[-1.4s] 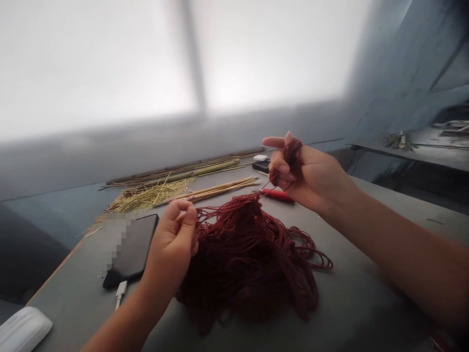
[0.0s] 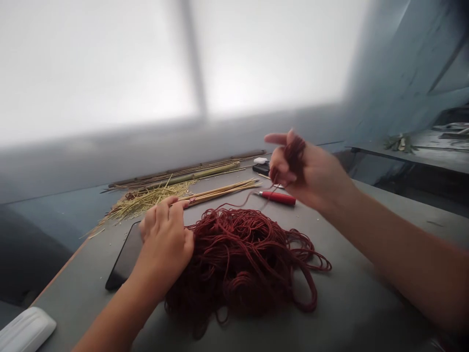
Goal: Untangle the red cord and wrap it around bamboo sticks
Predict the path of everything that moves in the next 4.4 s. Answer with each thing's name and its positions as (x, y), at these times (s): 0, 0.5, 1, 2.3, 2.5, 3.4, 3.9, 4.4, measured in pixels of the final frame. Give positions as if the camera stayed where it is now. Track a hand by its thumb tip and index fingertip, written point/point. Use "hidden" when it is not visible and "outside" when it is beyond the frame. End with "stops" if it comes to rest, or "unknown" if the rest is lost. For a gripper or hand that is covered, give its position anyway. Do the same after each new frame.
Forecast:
tangled dark red cord: (240, 256) (241, 250) (240, 255) (246, 262) (246, 262) (247, 269) (240, 271) (238, 267)
left hand: (186, 230)/(193, 215) (252, 260)/(253, 277) (229, 229)/(217, 261) (226, 235)/(226, 233) (224, 233)/(220, 232) (241, 253)/(237, 237) (215, 227)/(214, 239) (204, 214)/(203, 226)
right hand: (286, 129)/(270, 139) (270, 155)/(259, 172) (262, 235)/(232, 182) (258, 179)/(250, 177) (261, 164)/(264, 167) (251, 172)/(242, 178) (241, 200)/(241, 184) (247, 201)/(243, 177)

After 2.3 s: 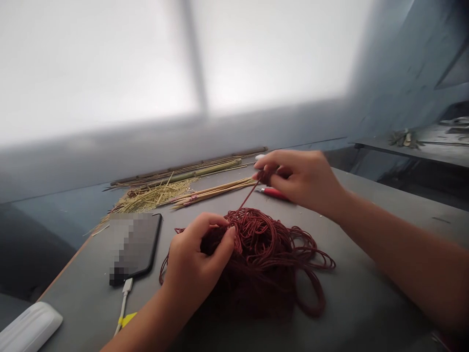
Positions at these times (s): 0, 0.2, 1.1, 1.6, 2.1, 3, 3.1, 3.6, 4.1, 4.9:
tangled dark red cord: (249, 258) (249, 259) (251, 266) (244, 267) (242, 264) (239, 271) (240, 273) (240, 272) (241, 278) (230, 258)
left hand: (229, 231)/(229, 230) (227, 230)/(223, 228) (244, 250)/(240, 234) (218, 224)/(217, 236) (206, 211)/(206, 223) (231, 232)/(215, 219) (231, 236)/(221, 220) (219, 230)/(213, 225) (232, 240)/(231, 225) (183, 217)/(187, 213)
right hand: (261, 175)/(252, 174) (264, 160)/(267, 163) (254, 168)/(245, 174) (245, 196)/(244, 181) (250, 198)/(245, 173) (250, 228)/(229, 209) (247, 229)/(226, 208) (252, 227)/(222, 212) (245, 250)/(227, 231) (264, 223)/(235, 192)

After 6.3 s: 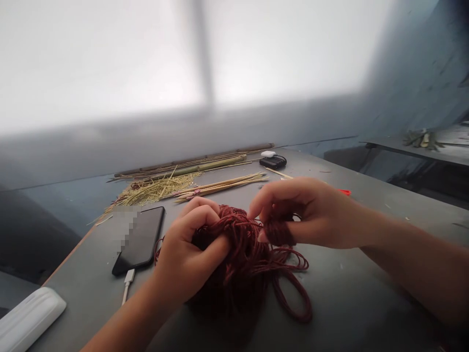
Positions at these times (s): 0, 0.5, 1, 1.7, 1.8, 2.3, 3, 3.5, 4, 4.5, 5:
tangled dark red cord: (238, 259) (243, 263) (243, 265) (237, 257) (239, 259) (241, 261) (239, 265) (238, 263) (241, 259) (240, 248) (237, 246)
left hand: (226, 230)/(220, 242) (226, 233)/(223, 214) (233, 231)/(227, 221) (213, 214)/(206, 214) (219, 218)/(215, 219) (231, 220)/(216, 220) (238, 220)/(226, 219) (222, 211)/(209, 216) (227, 217)/(219, 213) (223, 222)/(213, 217) (202, 211)/(197, 211)
right hand: (263, 238)/(254, 224) (245, 232)/(234, 226) (244, 230)/(227, 225) (256, 195)/(256, 195) (253, 205)/(252, 204) (245, 223)/(244, 218) (242, 225)/(229, 222) (252, 213)/(247, 210) (241, 216)/(236, 214) (238, 211)/(239, 212) (253, 182)/(258, 184)

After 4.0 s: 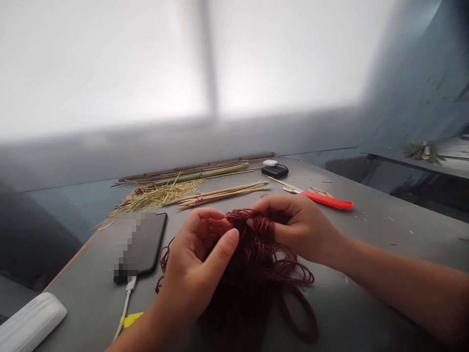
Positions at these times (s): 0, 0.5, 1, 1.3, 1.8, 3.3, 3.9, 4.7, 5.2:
tangled dark red cord: (248, 272) (246, 261) (243, 258) (243, 262) (246, 264) (249, 261) (253, 266) (250, 272) (251, 273)
left hand: (234, 229)/(226, 224) (229, 233)/(219, 228) (208, 222)/(203, 222) (212, 227)/(202, 207) (214, 246)/(239, 224) (235, 256)/(225, 223) (232, 236)/(236, 235) (236, 242)/(240, 237) (229, 242)/(234, 233)
right hand: (247, 229)/(242, 226) (244, 224)/(244, 224) (259, 195)/(263, 196) (248, 212)/(248, 213) (313, 141)/(301, 157) (266, 208)/(256, 219) (270, 197)/(257, 206) (248, 214)/(243, 214) (247, 238)/(236, 227)

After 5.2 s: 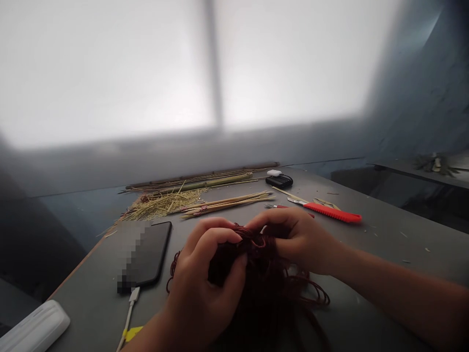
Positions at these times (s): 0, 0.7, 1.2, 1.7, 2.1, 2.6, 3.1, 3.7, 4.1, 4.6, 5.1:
tangled dark red cord: (256, 286) (256, 285) (253, 283) (240, 280) (238, 277) (238, 273) (243, 280) (242, 280) (251, 283) (258, 283) (260, 283)
left hand: (234, 252)/(239, 243) (229, 246)/(231, 238) (229, 245)/(229, 238) (150, 190)/(131, 185) (207, 209)/(207, 200) (210, 214)/(213, 211) (218, 230)/(220, 220) (188, 236)/(189, 216) (193, 224)/(195, 234) (216, 260)/(215, 253) (225, 254)/(215, 253)
right hand: (252, 248)/(240, 237) (252, 248)/(244, 237) (251, 244)/(245, 233) (249, 239)/(243, 225) (248, 235)/(243, 226) (249, 223)/(248, 221) (274, 211)/(259, 215) (272, 233)/(259, 236) (264, 221)/(262, 224) (267, 224)/(263, 227) (265, 226)/(263, 227)

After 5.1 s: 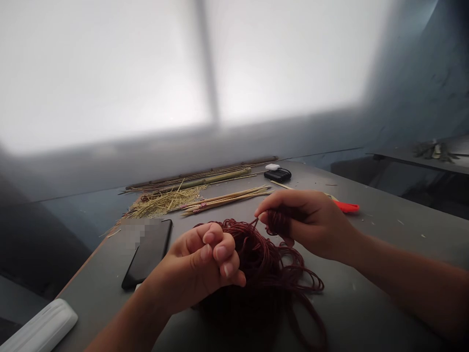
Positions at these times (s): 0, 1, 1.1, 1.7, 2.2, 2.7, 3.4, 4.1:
left hand: (218, 248)/(210, 247) (249, 259)/(234, 256) (254, 261)/(237, 237) (226, 245)/(231, 248) (227, 243)/(234, 243) (252, 269)/(242, 230) (221, 222)/(215, 225) (241, 243)/(230, 224)
right hand: (260, 219)/(258, 220) (259, 223)/(256, 225) (259, 234)/(257, 238) (267, 229)/(256, 223) (273, 253)/(251, 259) (259, 247)/(254, 246) (268, 233)/(258, 237) (259, 226)/(260, 225)

